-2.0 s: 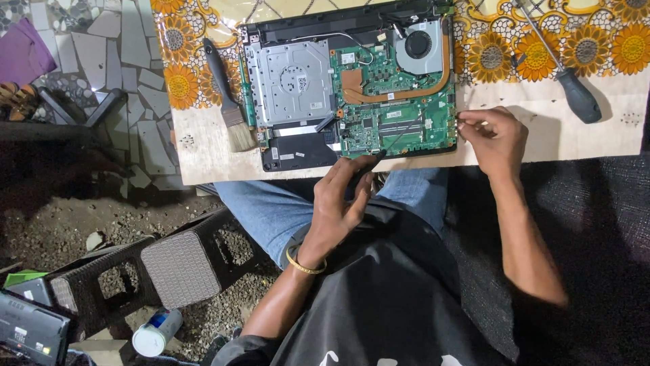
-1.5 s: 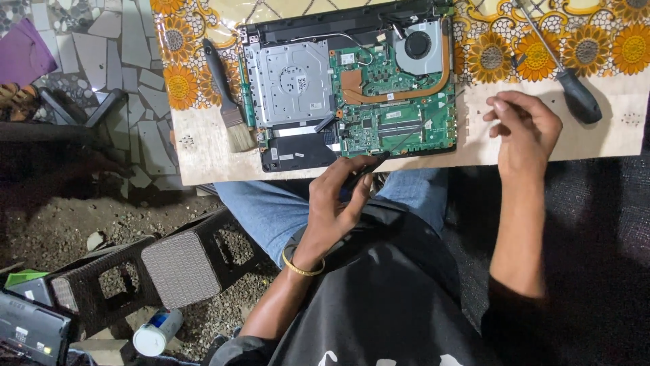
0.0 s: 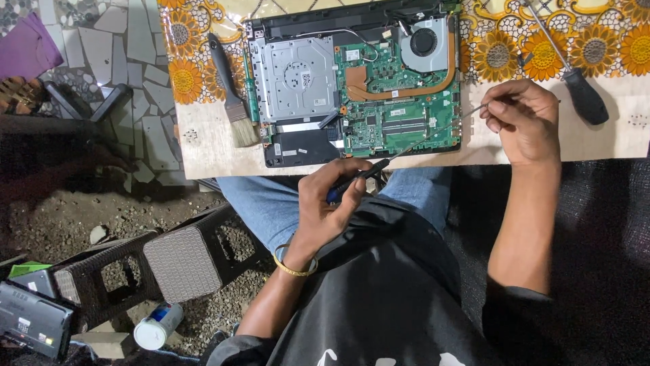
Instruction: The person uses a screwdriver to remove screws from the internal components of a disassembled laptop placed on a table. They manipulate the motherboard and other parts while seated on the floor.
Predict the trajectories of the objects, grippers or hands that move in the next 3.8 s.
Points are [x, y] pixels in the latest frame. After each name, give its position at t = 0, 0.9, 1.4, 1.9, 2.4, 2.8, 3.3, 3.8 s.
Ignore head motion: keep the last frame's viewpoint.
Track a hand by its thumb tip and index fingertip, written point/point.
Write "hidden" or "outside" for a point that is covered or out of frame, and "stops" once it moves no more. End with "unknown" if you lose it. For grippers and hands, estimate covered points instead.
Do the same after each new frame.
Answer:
black screwdriver with blue cap: [378, 166] [372, 176] [338, 176] [334, 183] [306, 176] [264, 107] [278, 49] [272, 28]
left hand: [362, 179]/[370, 168] [359, 189]/[356, 182] [322, 188]/[322, 180] [320, 198]/[328, 187] [292, 183]/[302, 175] [248, 107]/[258, 99] [284, 33]/[281, 50] [295, 11]/[284, 35]
right hand: [491, 107]/[493, 96] [466, 107]/[461, 105] [432, 112]/[422, 109] [420, 121]/[409, 120] [392, 139]/[381, 139] [403, 141]/[393, 144] stops

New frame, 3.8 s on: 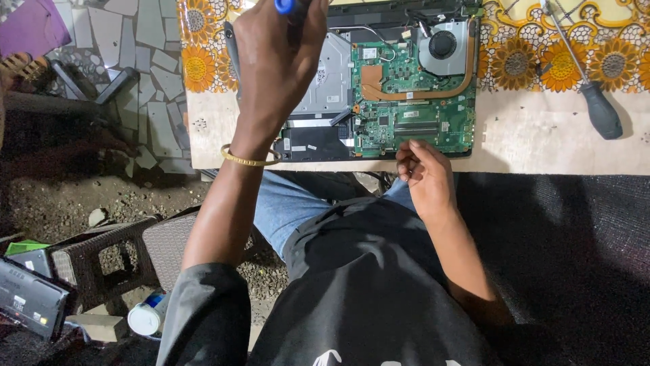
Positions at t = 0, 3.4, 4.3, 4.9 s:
black screwdriver with blue cap: [297, 18] hidden [449, 9] [460, 6]
left hand: [322, 2]/[308, 27] outside [475, 20]/outside [480, 16]/[482, 1]
right hand: [413, 146]/[405, 148] [422, 47]/[418, 17] [474, 76]/[473, 74] [473, 76]/[474, 75]

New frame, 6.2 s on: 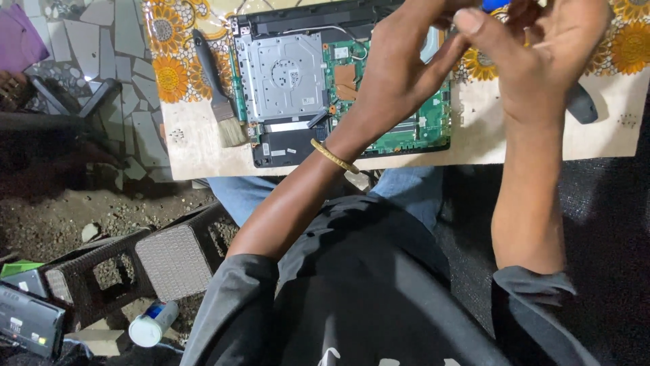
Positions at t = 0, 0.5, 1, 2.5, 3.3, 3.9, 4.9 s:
black screwdriver with blue cap: [473, 12] [459, 7] [486, 1] [485, 5] [489, 9] [474, 43] [418, 121]
left hand: [467, 32]/[473, 2] [470, 22]/[463, 6] [482, 27]/[482, 7] [481, 30]/[478, 9] [482, 24]/[479, 15] [460, 63]/[472, 29] [409, 128]/[407, 118]

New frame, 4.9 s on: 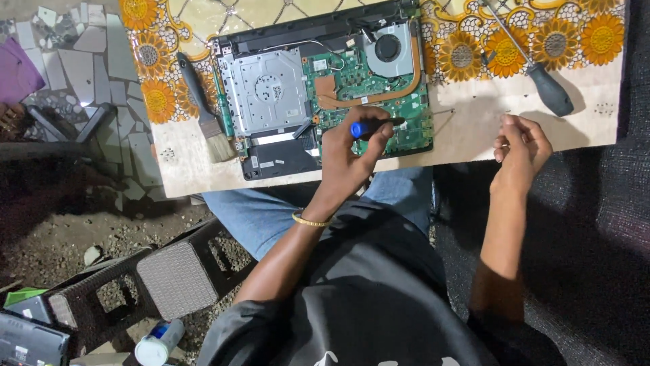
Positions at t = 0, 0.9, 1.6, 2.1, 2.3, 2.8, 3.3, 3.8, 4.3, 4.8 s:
black screwdriver with blue cap: [396, 122] [381, 122] [375, 137] [387, 132] [433, 129] [446, 129] [447, 131] [450, 128] [436, 123] [408, 120]
left hand: [387, 130]/[386, 120] [362, 133]/[364, 118] [360, 149]/[366, 133] [400, 141]/[405, 127] [439, 141]/[433, 131] [445, 142]/[440, 136] [447, 140]/[443, 134] [451, 140]/[442, 135] [449, 137]/[434, 132] [424, 131]/[419, 124]
right hand: [506, 119]/[506, 118] [463, 102]/[457, 101] [450, 109]/[440, 110] [479, 111]/[469, 112] [470, 114]/[466, 113] [468, 115]/[466, 115] [468, 113]/[466, 116] [469, 114]/[468, 116] [431, 145]/[444, 148] [426, 138]/[429, 133]

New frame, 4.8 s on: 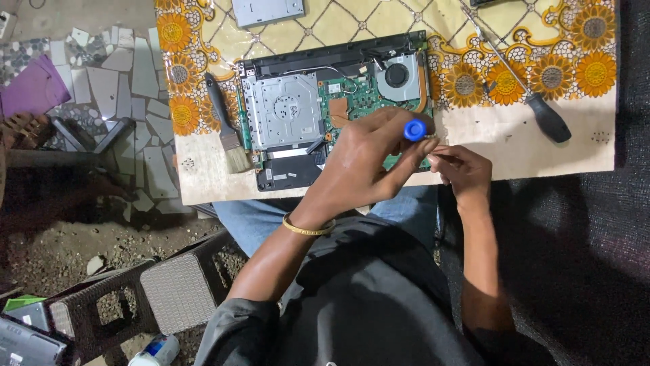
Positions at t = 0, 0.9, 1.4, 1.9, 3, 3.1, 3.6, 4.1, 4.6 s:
black screwdriver with blue cap: [416, 134] [322, 175] [324, 196] [324, 206] [322, 189] [319, 189] [299, 175] [298, 180] [319, 192]
left hand: [430, 143]/[426, 138] [312, 180]/[320, 173] [304, 206]/[314, 200] [306, 210]/[314, 212] [305, 194]/[314, 184] [307, 190]/[317, 179] [292, 183]/[303, 165] [284, 182]/[295, 173] [309, 188]/[320, 184]
right hand: [431, 158]/[434, 153] [444, 142]/[444, 141] [443, 141]/[447, 137] [444, 139]/[445, 138] [447, 139]/[446, 140] [447, 140]/[446, 141] [447, 140]/[448, 140] [454, 145]/[455, 146] [456, 144]/[457, 146]

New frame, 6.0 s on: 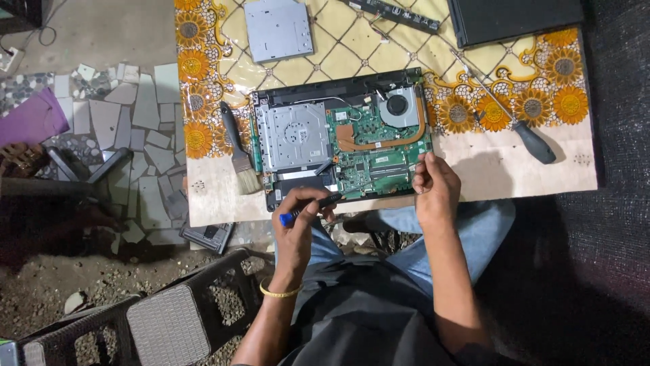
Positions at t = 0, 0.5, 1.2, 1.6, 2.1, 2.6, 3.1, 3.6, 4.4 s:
black screwdriver with blue cap: [334, 198] [345, 207] [359, 215] [363, 229] [374, 224] [376, 223] [368, 234] [368, 213] [412, 159]
left hand: [314, 203]/[325, 195] [332, 217]/[342, 207] [344, 225]/[353, 216] [364, 238]/[369, 228] [370, 233]/[373, 222] [374, 230]/[381, 221] [367, 240]/[373, 231] [367, 220]/[372, 211] [420, 164]/[420, 153]
right hand: [428, 154]/[420, 157] [434, 152]/[425, 154] [445, 155]/[434, 156] [442, 157]/[431, 158] [434, 164]/[425, 164] [430, 171]/[419, 169] [424, 169]/[414, 165] [419, 168]/[410, 161] [449, 177]/[452, 174]

